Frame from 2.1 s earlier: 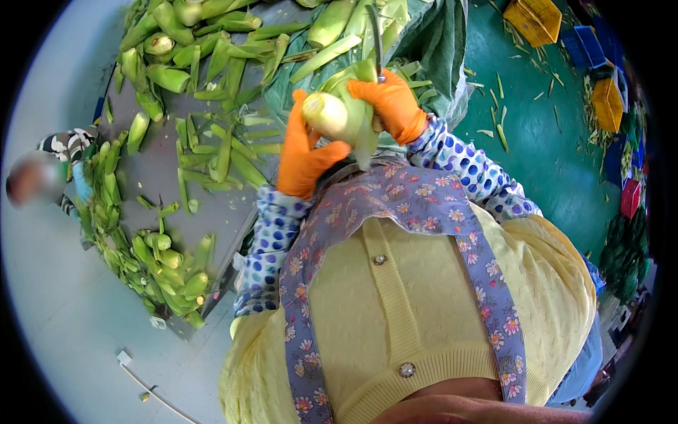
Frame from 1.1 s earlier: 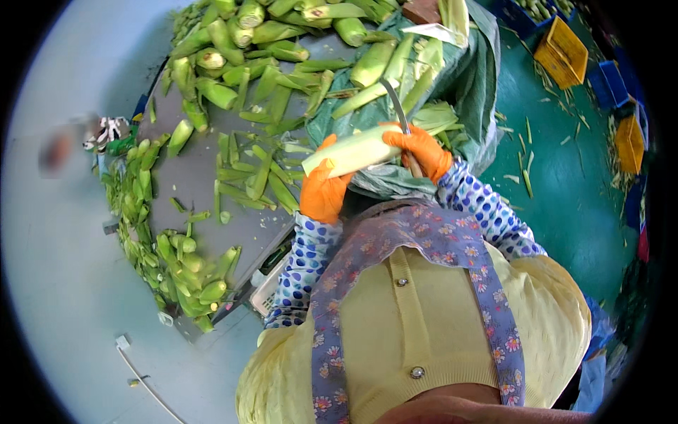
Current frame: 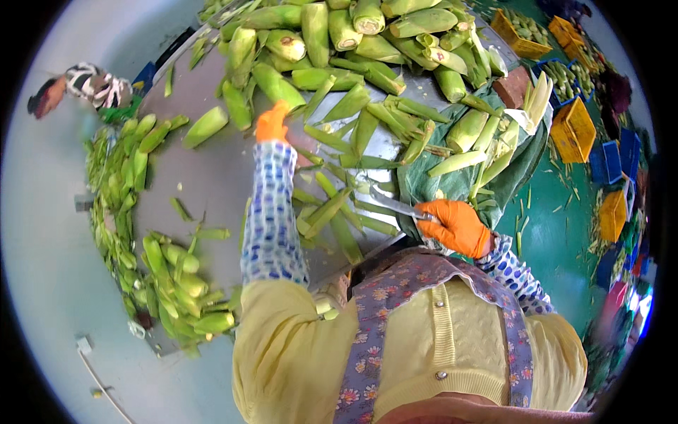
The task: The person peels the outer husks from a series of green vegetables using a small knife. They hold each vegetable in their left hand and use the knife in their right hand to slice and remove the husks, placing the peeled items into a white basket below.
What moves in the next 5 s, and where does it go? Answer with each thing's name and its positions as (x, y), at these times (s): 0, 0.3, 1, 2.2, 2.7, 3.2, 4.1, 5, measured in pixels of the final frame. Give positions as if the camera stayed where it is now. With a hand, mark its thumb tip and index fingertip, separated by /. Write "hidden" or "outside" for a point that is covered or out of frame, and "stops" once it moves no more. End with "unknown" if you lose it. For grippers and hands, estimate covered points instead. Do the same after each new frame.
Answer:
small curved knife: (403, 208) (408, 197) hidden (467, 209) (476, 197) (483, 187) (486, 172) (497, 185)
ear of corn: (278, 87) (292, 100) (446, 204) (486, 213) (469, 225) (483, 210) (467, 204) (486, 208)
left hand: (276, 110)/(272, 112) (296, 89)/(297, 96) (433, 191)/(438, 174) (467, 189)/(474, 179) (438, 193)/(460, 204) (463, 209)/(465, 190) (455, 228)/(448, 194) (470, 198)/(462, 167)
right hand: (425, 228)/(420, 212) (422, 218)/(423, 199) (449, 183)/(450, 153) (479, 231)/(486, 198) (516, 153)/(510, 139) (474, 199)/(466, 176) (467, 205)/(472, 200) (484, 200)/(477, 175)

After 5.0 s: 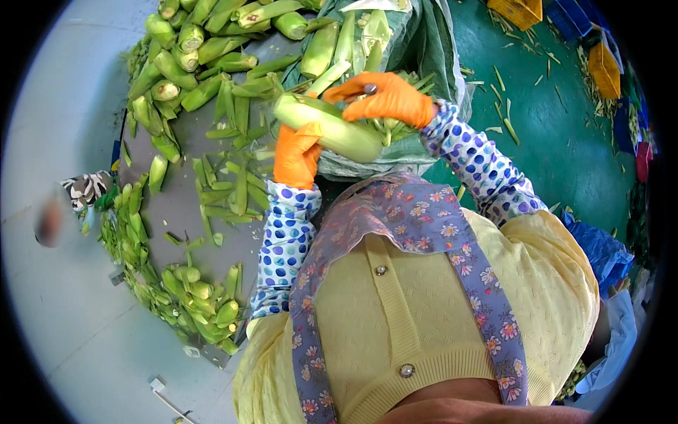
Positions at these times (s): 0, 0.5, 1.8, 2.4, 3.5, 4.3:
small curved knife: (366, 90) (355, 111) (328, 111) hidden (248, 53) (301, 129)
ear of corn: (328, 128) (342, 144) (328, 135) (316, 146) hidden hidden
ear of corn: (235, 63) (235, 63) (235, 63) (235, 63) (245, 57) (270, 133)
left hand: (317, 125)/(311, 97) (360, 151)/(337, 110) (315, 124)/(311, 102) (298, 137)/(300, 123) (236, 291)/(233, 291) (256, 123)/(275, 115)
right hand: (351, 115)/(335, 94) (352, 135)/(332, 114) (344, 127)/(347, 115) (393, 84)/(387, 80) (259, 67)/(259, 45) (332, 138)/(311, 97)

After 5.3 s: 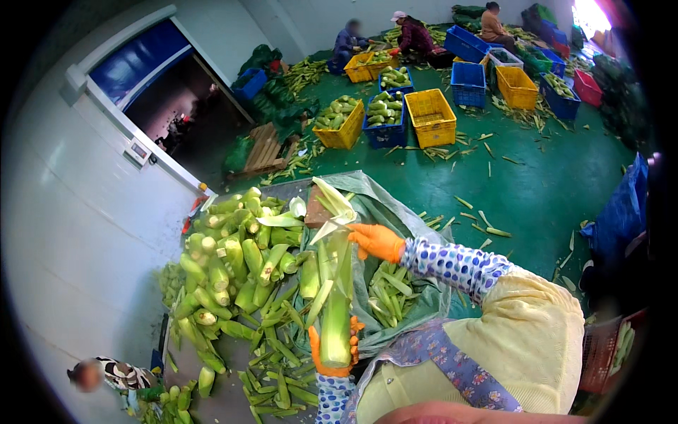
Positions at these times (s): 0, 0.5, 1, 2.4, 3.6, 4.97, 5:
small curved knife: (339, 226) (341, 308) (323, 317) (347, 314) (351, 317) (367, 239) (364, 252)
ear of corn: (336, 323) (316, 305) (315, 312) (330, 336) (348, 343) (299, 336) (303, 335)
left hand: (306, 327)/(351, 316) (297, 301)/(311, 289) (314, 302)/(322, 291) (349, 345)/(345, 325) (340, 347)/(344, 341) (296, 342)/(282, 326) (304, 339)/(286, 322)
right hand: (352, 238)/(345, 229) (364, 316)/(348, 286) (348, 322)/(333, 294) (347, 336)/(337, 324) (354, 334)/(347, 331) (365, 260)/(362, 253) (357, 264)/(354, 254)

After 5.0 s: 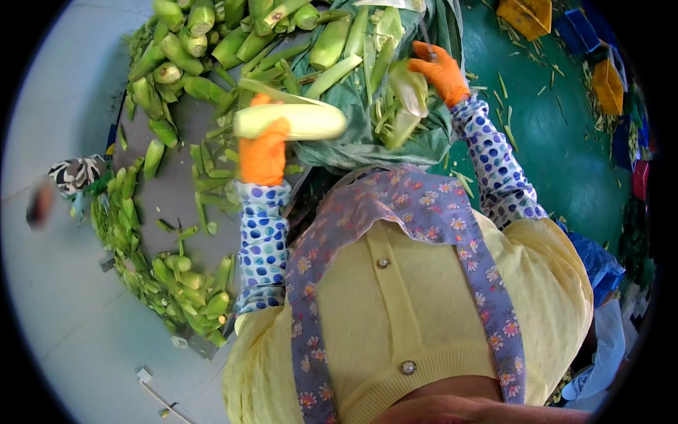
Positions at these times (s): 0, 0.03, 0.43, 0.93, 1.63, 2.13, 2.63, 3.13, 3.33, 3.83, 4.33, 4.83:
small curved knife: (427, 42) (416, 52) (361, 89) (346, 120) (441, 28) (354, 100) (344, 82) (336, 84) (341, 99) (364, 72) (352, 60) (364, 62)
ear of corn: (290, 121) (299, 121) (325, 119) (318, 118) (273, 109) (300, 99) (295, 97) (281, 101) (270, 85) (336, 124) (346, 132) (338, 129)
left hand: (280, 126)/(266, 97) (293, 125)/(275, 93) (324, 122)/(305, 74) (331, 129)/(310, 80) (217, 104)/(257, 87) (258, 75)/(274, 76) (275, 70)/(281, 66) (269, 71)/(257, 75) (293, 64)/(250, 62) (359, 96)/(344, 73) (365, 139)/(346, 104) (355, 134)/(340, 101)
right hand: (410, 62)/(409, 53) (401, 60)/(401, 47) (337, 111)/(331, 101) (345, 131)/(351, 121) (419, 66)/(407, 75) (347, 123)/(339, 100) (342, 123)/(339, 126) (333, 123)/(333, 127) (337, 127)/(335, 126) (338, 95)/(330, 75) (349, 104)/(353, 102) (358, 101)/(357, 105)

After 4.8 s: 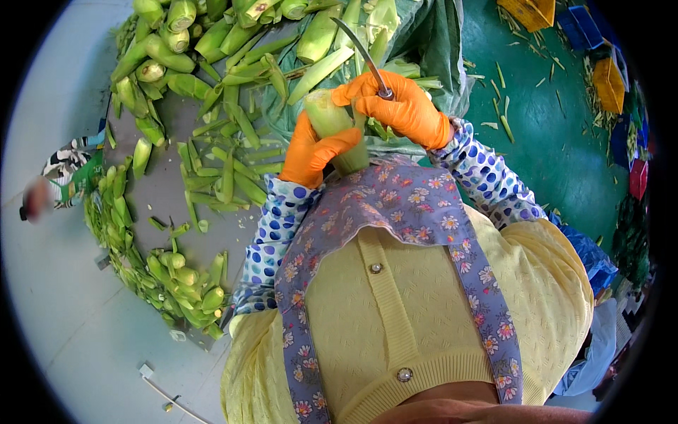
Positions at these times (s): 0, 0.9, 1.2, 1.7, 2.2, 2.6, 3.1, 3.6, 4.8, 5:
small curved knife: (367, 59) (344, 73) (354, 113) (382, 51) (388, 109) (395, 108) (399, 119) (460, 146) (391, 129) (453, 135)
ear of corn: (336, 130) (349, 130) (356, 146) (364, 141) (376, 134) (396, 134) (392, 146) (381, 143) (381, 151) (375, 151)
left hand: (354, 136)/(338, 98) (355, 137)/(349, 89) (361, 142)/(360, 105) (379, 153)/(380, 105) (400, 127)/(396, 121) (419, 132)/(413, 125) (415, 143)/(400, 135) (404, 143)/(394, 118) (399, 167)/(396, 140) (399, 159)/(396, 134)
right hand: (359, 103)/(357, 106) (350, 105)/(334, 75) (356, 102)/(347, 94) (383, 75)/(391, 67) (412, 116)/(415, 107) (419, 119)/(422, 109) (409, 128)/(414, 122) (460, 155)/(463, 154) (419, 143)/(415, 120) (462, 145)/(461, 130)

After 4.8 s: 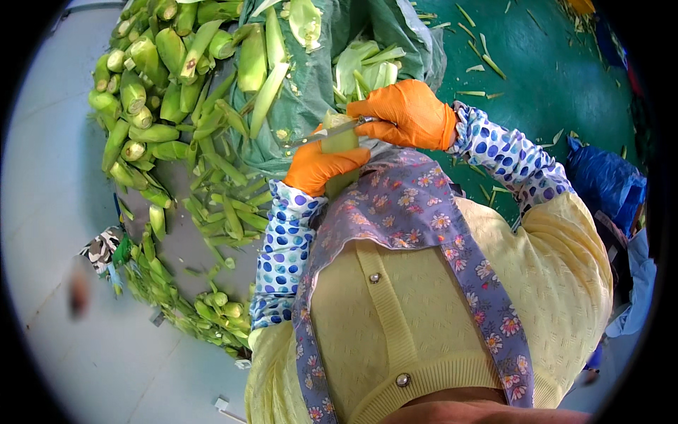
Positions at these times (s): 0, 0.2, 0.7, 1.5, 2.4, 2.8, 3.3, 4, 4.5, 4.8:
small curved knife: (334, 130) (411, 104) (337, 139) (309, 136) (314, 120) (280, 142) (283, 161) (226, 190) (249, 208) (244, 174)
ear of corn: (340, 152) (331, 155) (340, 157) (336, 160) (324, 286) hidden hidden hidden hidden hidden
ear of corn: (169, 151) (169, 151) (169, 151) (169, 151) (169, 151) (169, 151) (179, 148) (204, 197) (246, 187) (253, 174)
left hand: (360, 161)/(354, 133) (355, 154)/(348, 129) (367, 157)/(356, 127) (365, 146)/(349, 137) (324, 269)/(317, 269) (243, 297)/(237, 302) (171, 149)/(166, 144) (183, 204)/(195, 181) (221, 190)/(238, 162) (217, 186)/(232, 155)
right hand: (368, 132)/(355, 111) (424, 112)/(418, 96) (371, 138)/(358, 116) (345, 133)/(330, 101) (333, 137)/(333, 130) (297, 161)/(298, 153) (292, 186)/(295, 177) (249, 204)/(224, 168) (291, 202)/(248, 173) (285, 191)/(259, 160)

